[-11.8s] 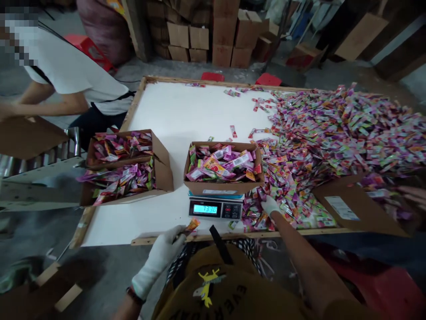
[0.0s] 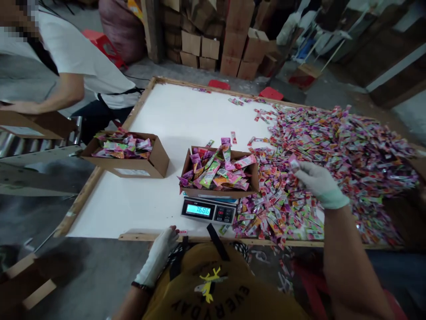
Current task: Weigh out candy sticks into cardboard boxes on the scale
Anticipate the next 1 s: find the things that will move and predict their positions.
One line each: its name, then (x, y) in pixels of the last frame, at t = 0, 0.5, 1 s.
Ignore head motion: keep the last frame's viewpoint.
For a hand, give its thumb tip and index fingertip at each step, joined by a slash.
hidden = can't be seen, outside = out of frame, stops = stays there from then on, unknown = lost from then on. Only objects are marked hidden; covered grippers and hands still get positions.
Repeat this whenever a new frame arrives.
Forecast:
right hand: (289, 170)/(289, 175) (252, 187)/(253, 188) (268, 201)/(268, 202)

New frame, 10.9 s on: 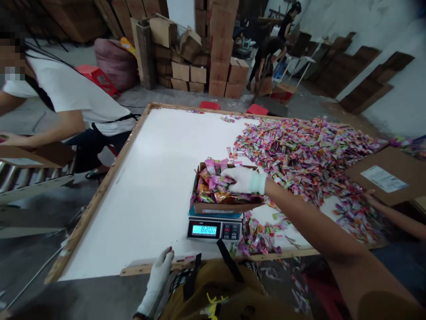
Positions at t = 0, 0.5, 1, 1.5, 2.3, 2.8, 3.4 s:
handful of purple candy sticks: (221, 182) (307, 172) hidden hidden hidden hidden hidden
small bunch of green candy sticks: hidden hidden hidden (251, 191) (297, 196) hidden hidden
small bunch of pink candy sticks: hidden hidden hidden hidden hidden (234, 186) (291, 183)
left hand: (171, 253)/(172, 248) (175, 251)/(177, 246) (170, 212)/(171, 207) (203, 197)/(208, 197) (228, 190)/(234, 184) (180, 194)/(180, 187) (167, 192)/(171, 190)
right hand: (231, 189)/(222, 181) (304, 183)/(303, 175) (292, 193)/(293, 176) (260, 184)/(256, 186) (285, 202)/(276, 189) (241, 189)/(230, 182) (293, 186)/(294, 176)

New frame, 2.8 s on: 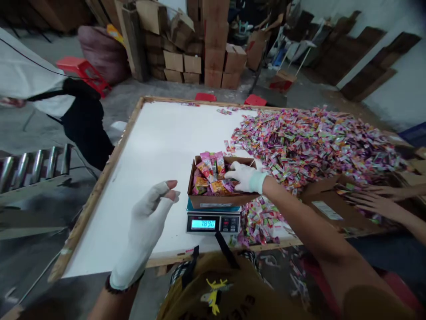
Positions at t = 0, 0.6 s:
small bunch of pink candy sticks: (230, 180) (288, 176)
left hand: (172, 191)/(172, 184) (159, 190)/(164, 188)
right hand: (237, 184)/(226, 177) (290, 179)/(291, 169)

